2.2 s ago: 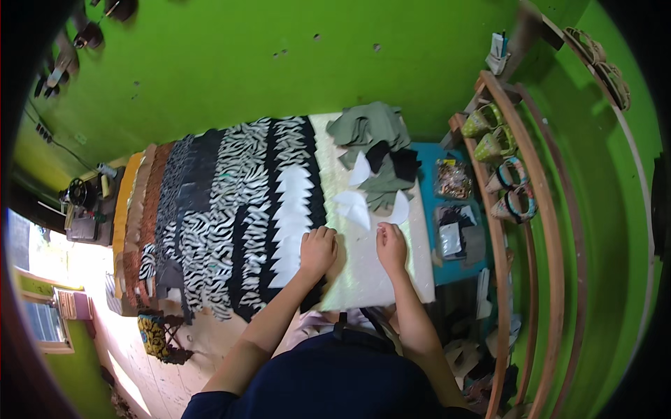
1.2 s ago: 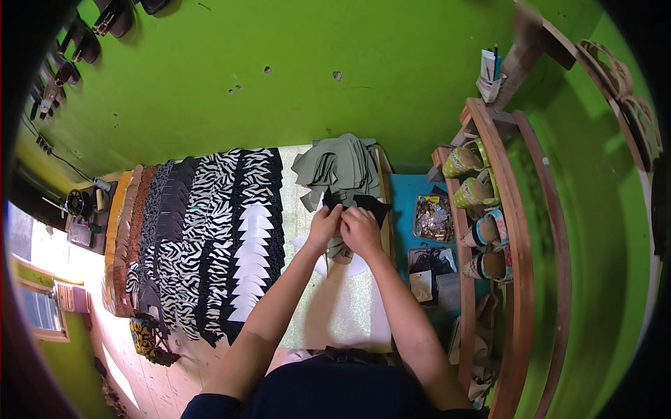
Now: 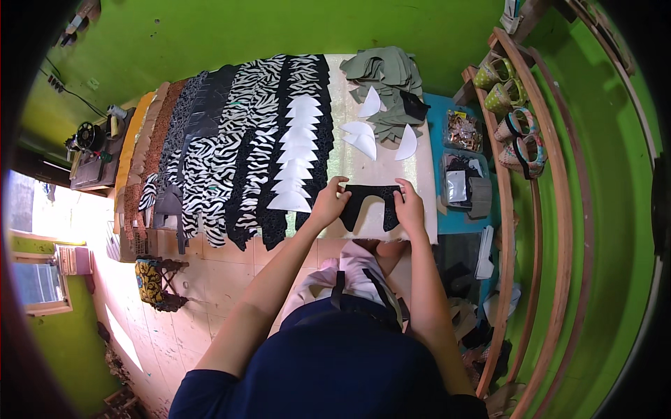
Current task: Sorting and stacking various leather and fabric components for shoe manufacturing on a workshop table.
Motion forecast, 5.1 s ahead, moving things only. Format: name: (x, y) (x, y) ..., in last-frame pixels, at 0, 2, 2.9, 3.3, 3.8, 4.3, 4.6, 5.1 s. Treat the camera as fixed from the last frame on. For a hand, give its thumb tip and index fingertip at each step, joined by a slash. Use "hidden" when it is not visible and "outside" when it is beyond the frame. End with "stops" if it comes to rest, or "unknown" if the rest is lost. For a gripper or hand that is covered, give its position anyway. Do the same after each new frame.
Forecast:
black U-shaped shoe upper: (370, 196) (377, 195) (378, 203) (386, 211) (387, 210) (363, 201) (314, 212) (283, 217)
white half-moon piece: (407, 144) (379, 182) (382, 193) (382, 195) (380, 194) (362, 190) (315, 198) (287, 201)
left hand: (349, 194)/(346, 180) (367, 187)/(364, 181) (364, 197)/(365, 188) (360, 200)/(363, 190) (363, 201)/(367, 185) (347, 194)/(341, 185) (300, 201)/(293, 195) (275, 208)/(271, 190)
right hand: (396, 192)/(398, 181) (388, 188)/(391, 185) (374, 217)/(371, 197) (391, 216)/(394, 199) (387, 202)/(390, 186) (372, 199)/(375, 191) (335, 203)/(340, 195) (311, 209)/(316, 192)

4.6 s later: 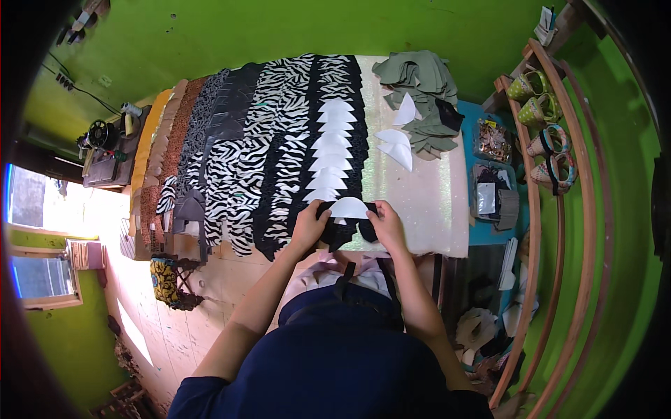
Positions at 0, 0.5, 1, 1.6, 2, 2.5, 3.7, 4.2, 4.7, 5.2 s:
black U-shaped shoe upper: (347, 223) (315, 228) stops
black U-shaped shoe upper: (449, 114) (449, 114) (449, 114) (449, 114) (441, 116) (433, 118) (400, 193) stops
white half-moon piece: (348, 208) (320, 211) stops
white half-moon piece: (399, 154) (399, 154) (399, 154) (399, 154) (399, 154) (399, 154) (399, 154) (399, 154) (398, 146) (398, 171)
left hand: (332, 211)/(325, 203) (306, 217)/(302, 198) (318, 236)/(316, 216) (385, 168)/(383, 159) (429, 148)/(423, 146) (428, 117)/(432, 127) (385, 191)/(379, 184) (375, 184)/(367, 169) (381, 174)/(377, 162) (386, 173)/(378, 171)
right hand: (368, 212)/(372, 204) (343, 219)/(349, 201) (327, 239)/(337, 217) (423, 153)/(424, 148) (442, 124)/(448, 112) (433, 134)/(434, 131) (422, 195)/(421, 190) (416, 178)/(421, 169) (395, 163)/(401, 158) (403, 172)/(404, 168)

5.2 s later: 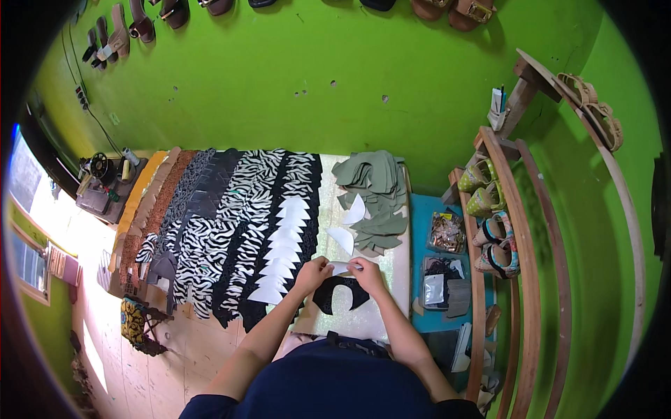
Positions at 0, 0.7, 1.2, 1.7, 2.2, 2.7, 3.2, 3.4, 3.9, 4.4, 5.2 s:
black U-shaped shoe upper: (341, 284) (344, 293) (341, 294) (315, 296) (267, 310) (271, 316) (252, 314) stops
white half-moon piece: (340, 267) (347, 281) (344, 283) (313, 284) (270, 298) (275, 301) (263, 300) stops
green U-shaped shoe upper: hidden hidden hidden hidden hidden hidden hidden hidden (370, 159) (370, 157) (375, 197)
left hand: (332, 267)/(327, 265) (335, 285)/(333, 275) (332, 287)/(331, 277) (296, 285)/(291, 273) (254, 298)/(249, 281) (271, 308)/(271, 297) (323, 261)/(323, 253) (334, 226)/(333, 219) (353, 167)/(352, 157) (359, 168)/(360, 163) (360, 186)/(357, 182)
right hand: (348, 267)/(350, 263) (357, 288)/(364, 283) (357, 289)/(363, 283) (334, 292)/(337, 284) (292, 303)/(296, 297) (287, 306)/(287, 301) (348, 255)/(348, 253) (377, 220)/(378, 216) (379, 172)/(388, 159) (380, 170)/(379, 162) (382, 205)/(390, 199)

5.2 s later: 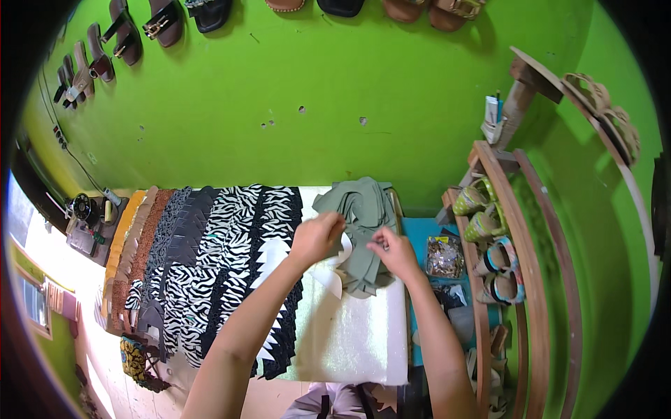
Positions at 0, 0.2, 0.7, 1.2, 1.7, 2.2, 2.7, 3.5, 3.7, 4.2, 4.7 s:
white half-moon piece: (328, 280) (328, 280) (328, 280) (328, 280) (328, 280) (328, 279) (309, 323) (322, 337) (317, 337) (323, 338) (283, 347)
green U-shaped shoe upper: (359, 239) (366, 288) (374, 317) (336, 327) (318, 339) (318, 339) (318, 339) (334, 352) (315, 348) (319, 352) (282, 371)
green U-shaped shoe upper: (364, 268) (377, 312) (383, 322) (377, 301) stops
left hand: (341, 228)/(338, 223) (353, 284)/(350, 281) (370, 309)/(370, 303) (323, 322)/(319, 317) (306, 321)/(306, 316) (309, 318)/(311, 315) (302, 327)/(297, 319) (306, 338)/(302, 336) (303, 339)/(300, 335) (308, 339)/(313, 326) (271, 348)/(268, 340)
right hand: (368, 245)/(377, 237) (378, 298)/(386, 288) (387, 311)/(391, 302) (351, 324)/(352, 316) (340, 304)/(351, 297) (341, 288)/(347, 288) (327, 323)/(327, 318) (311, 354)/(314, 336) (326, 352)/(335, 333) (333, 339)/(335, 321) (302, 349)/(304, 338)

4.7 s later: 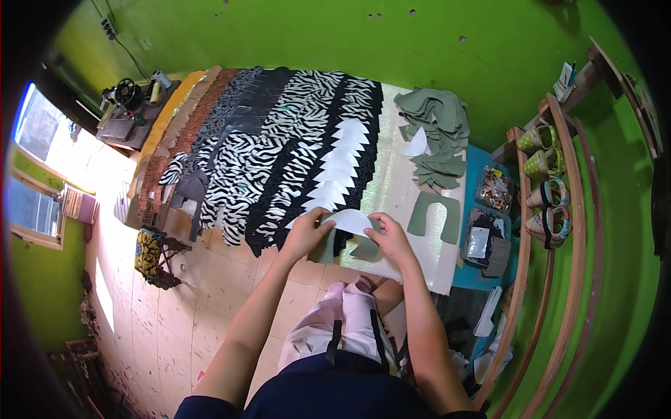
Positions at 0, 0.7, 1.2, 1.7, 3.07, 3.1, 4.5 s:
white half-moon piece: (350, 221) (309, 220) (325, 217) (310, 215) stops
white half-moon piece: (416, 144) (416, 144) (416, 144) (416, 144) (416, 144) (416, 144) (391, 198)
green U-shaped shoe upper: (354, 240) (316, 242) (323, 232) (313, 211) stops
green U-shaped shoe upper: (437, 201) (437, 201) (437, 201) (433, 202) (393, 199) (393, 199) (395, 210)
left hand: (333, 223)/(328, 216) (295, 219)/(289, 208) (321, 220)/(320, 211) (413, 211)/(416, 201) (385, 181)/(387, 174) (387, 178)/(389, 171) (382, 199)/(378, 195)
right hand: (363, 231)/(365, 220) (330, 224)/(333, 213) (345, 219)/(344, 215) (442, 211)/(450, 199) (419, 182)/(425, 178) (419, 173)/(427, 169) (403, 198)/(405, 195)

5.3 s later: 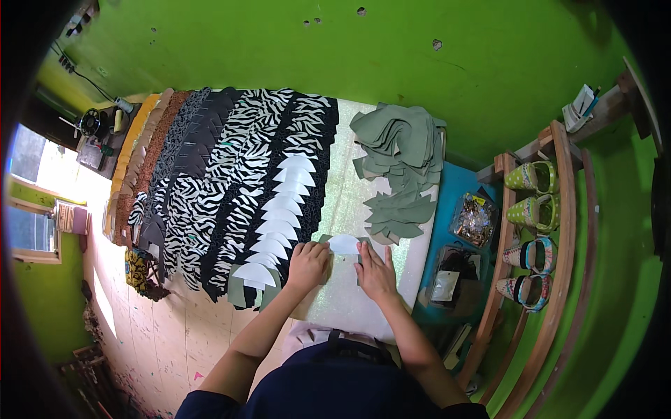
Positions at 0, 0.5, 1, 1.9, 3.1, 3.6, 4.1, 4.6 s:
white half-moon piece: (344, 244) (349, 246) (278, 268) (254, 277) stops
green U-shaped shoe upper: (344, 249) (350, 254) (286, 284) (245, 291) stops
bunch of small green leather pieces: (398, 214) (398, 214) (398, 214) (398, 214) (382, 246) (347, 294) (334, 292) (327, 308)
left hand: (325, 260)/(330, 247) (333, 250)/(335, 240) (260, 269)/(257, 259) (324, 265)/(329, 249) (346, 254)/(342, 228) (309, 299)/(308, 277) (308, 282)/(307, 264) (347, 218)/(345, 200)
right hand: (356, 263)/(364, 243) (361, 251)/(361, 242) (297, 272)/(302, 262) (355, 271)/(362, 246) (383, 256)/(386, 234) (332, 299)/(350, 284) (303, 313)/(322, 274) (419, 198)/(428, 189)

